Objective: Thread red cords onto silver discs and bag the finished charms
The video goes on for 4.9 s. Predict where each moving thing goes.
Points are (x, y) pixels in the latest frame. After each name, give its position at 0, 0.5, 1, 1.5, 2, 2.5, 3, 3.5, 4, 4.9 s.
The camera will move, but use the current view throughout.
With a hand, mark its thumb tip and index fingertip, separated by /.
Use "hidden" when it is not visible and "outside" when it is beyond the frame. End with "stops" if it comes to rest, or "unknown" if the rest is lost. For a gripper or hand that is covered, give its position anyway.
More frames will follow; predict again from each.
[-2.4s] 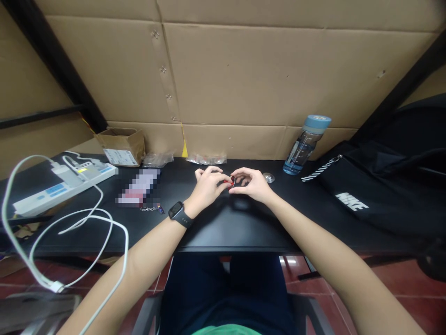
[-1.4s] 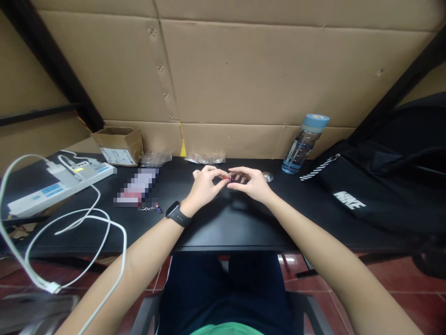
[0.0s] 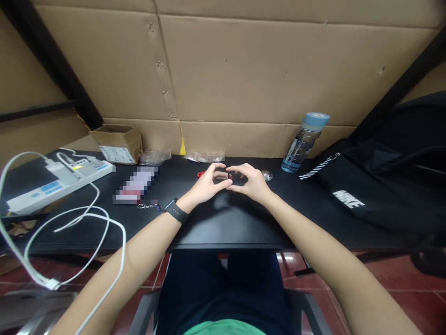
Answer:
silver disc: (228, 177) (228, 175) (227, 179) (226, 185) (235, 178) (240, 176) (240, 176) (240, 176) (240, 176) hidden
silver disc: hidden hidden hidden hidden hidden hidden (265, 175) (266, 175) (265, 171) (236, 175)
red cord loop: (229, 175) (225, 176) (226, 177) (231, 181) (239, 176) (241, 171) (241, 171) (241, 171) (241, 171) hidden
red cord loop: hidden hidden hidden hidden hidden hidden hidden hidden (211, 177) (231, 177)
left hand: (231, 182)/(226, 169) (230, 185)/(230, 169) (227, 186)/(233, 177) (226, 193)/(230, 186) (232, 204)/(238, 190) (230, 204)/(236, 192) (225, 197)/(231, 190) (203, 180)/(207, 174) (210, 177)/(209, 179) (228, 178)/(228, 177)
right hand: (227, 187)/(226, 171) (235, 175)/(233, 174) (230, 178)/(228, 179) (233, 179)/(232, 182) (240, 174)/(240, 177) (251, 162)/(250, 165) (265, 179)/(261, 171) (268, 179)/(264, 170) (266, 176)/(262, 167) (239, 180)/(235, 166)

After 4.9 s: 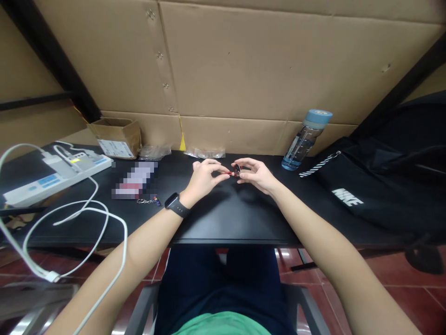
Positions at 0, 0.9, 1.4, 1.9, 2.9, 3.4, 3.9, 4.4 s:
silver disc: (237, 171) (232, 175) (232, 174) (231, 175) (228, 174) stops
right hand: (240, 176)/(236, 162) (235, 181)/(231, 167) (234, 182)/(231, 167) (234, 183)/(231, 168) (229, 184)/(229, 167) stops

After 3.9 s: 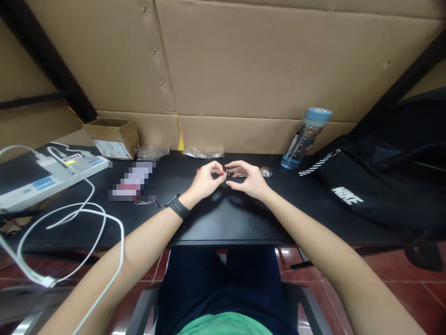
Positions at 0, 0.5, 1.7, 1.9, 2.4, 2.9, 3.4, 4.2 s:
left hand: (226, 176)/(222, 175) (227, 173)/(225, 172) (226, 174)/(228, 173) (225, 174)/(226, 173) (225, 176)/(226, 177) (231, 172)/(230, 167) (230, 180)/(230, 164) (234, 182)/(231, 172)
right hand: (228, 184)/(226, 168) (227, 182)/(228, 166) (227, 184)/(229, 164) (226, 183)/(228, 165) (225, 184)/(228, 163) (231, 181)/(228, 163) (234, 173)/(231, 171) (238, 173)/(238, 174)

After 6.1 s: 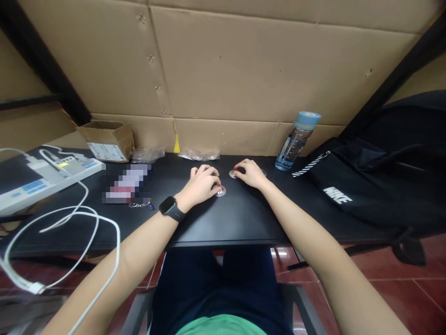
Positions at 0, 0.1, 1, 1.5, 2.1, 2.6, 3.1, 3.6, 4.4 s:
silver disc: (233, 173) (233, 173) (226, 180) (224, 175) (222, 173) (220, 174) (222, 174) (222, 173) (228, 178)
silver disc: (221, 192) (220, 191) (217, 178) (216, 170) (222, 173) (220, 174) (221, 174) (221, 173) (227, 179)
red cord loop: (236, 168) (236, 169) (229, 177) (229, 171) (227, 173) (225, 174) (227, 172) (229, 173) (232, 177)
red cord loop: (219, 185) (218, 185) (214, 173) (212, 167) (219, 173) (217, 173) (220, 174) (220, 173) (223, 182)
left hand: (221, 188)/(218, 187) (221, 187)/(217, 189) (215, 174)/(215, 176) (213, 167)/(212, 169) (221, 173)/(220, 175) (219, 172)/(219, 172) (219, 173)/(219, 172) (218, 172)/(218, 171) (209, 165)/(208, 167)
right hand: (233, 172)/(234, 170) (233, 172)/(233, 171) (229, 177)/(228, 178) (229, 172)/(228, 173) (226, 172)/(225, 172) (224, 175)/(225, 174) (225, 174)/(222, 168) (221, 183)/(221, 167) (228, 188)/(221, 176)

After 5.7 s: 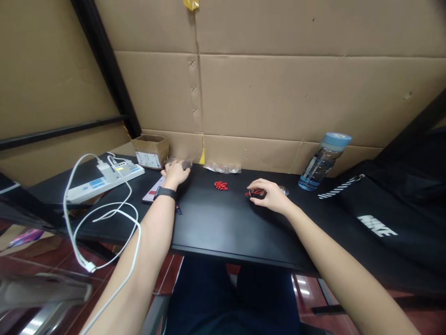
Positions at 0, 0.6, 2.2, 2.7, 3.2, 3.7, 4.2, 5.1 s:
silver disc: (255, 194) (255, 192) (255, 192) (256, 192) (266, 185) (271, 183) (272, 183) (262, 200)
silver disc: (253, 194) (253, 192) (253, 192) (255, 192) (264, 185) (270, 183) (271, 183) (261, 201)
red cord loop: (259, 193) (259, 191) (258, 191) (259, 191) (269, 184) (275, 183) (276, 183) (265, 199)
red cord loop: (248, 195) (248, 194) (249, 194) (250, 193) (259, 186) (264, 184) (265, 184) hidden
small clear plastic bag: hidden hidden hidden (166, 145) (252, 191) (260, 206) (258, 225) (250, 208)
left hand: (189, 168)/(186, 162) (181, 158)/(181, 161) unknown
right hand: (252, 199)/(248, 191) (253, 198)/(248, 190) (253, 198)/(249, 191) (253, 198)/(249, 191) (262, 190)/(259, 182) (267, 188)/(265, 180) (268, 188)/(265, 179) (261, 209)/(255, 203)

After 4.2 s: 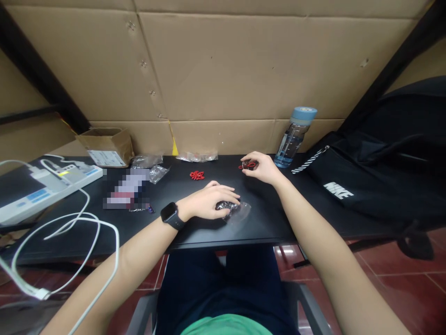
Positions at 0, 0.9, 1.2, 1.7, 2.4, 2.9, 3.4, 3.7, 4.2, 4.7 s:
silver disc: (247, 166) (238, 184) (234, 188) (231, 188) (224, 191) stops
silver disc: (246, 166) (237, 185) (233, 189) (230, 189) (223, 193) stops
red cord loop: (251, 165) (241, 182) (237, 185) (231, 185) (223, 185) (222, 185) (222, 185) (220, 184) (222, 187) (224, 186)
small clear plastic bag: (236, 209) (227, 194) (227, 194) (222, 193) (221, 194) (218, 193) stops
left hand: (227, 211)/(241, 208) (228, 199)/(225, 188) (228, 199)/(225, 189) (222, 200)/(223, 186) (222, 200)/(222, 182) (218, 202)/(220, 182) (216, 203)/(220, 187) stops
right hand: (244, 171)/(241, 163) (238, 193)/(232, 188) (238, 194)/(232, 191) (233, 194)/(225, 189) (228, 198)/(220, 181) (229, 194)/(224, 180) (229, 195)/(225, 184) (227, 194)/(226, 188) (226, 197)/(222, 192) (228, 198)/(223, 191)

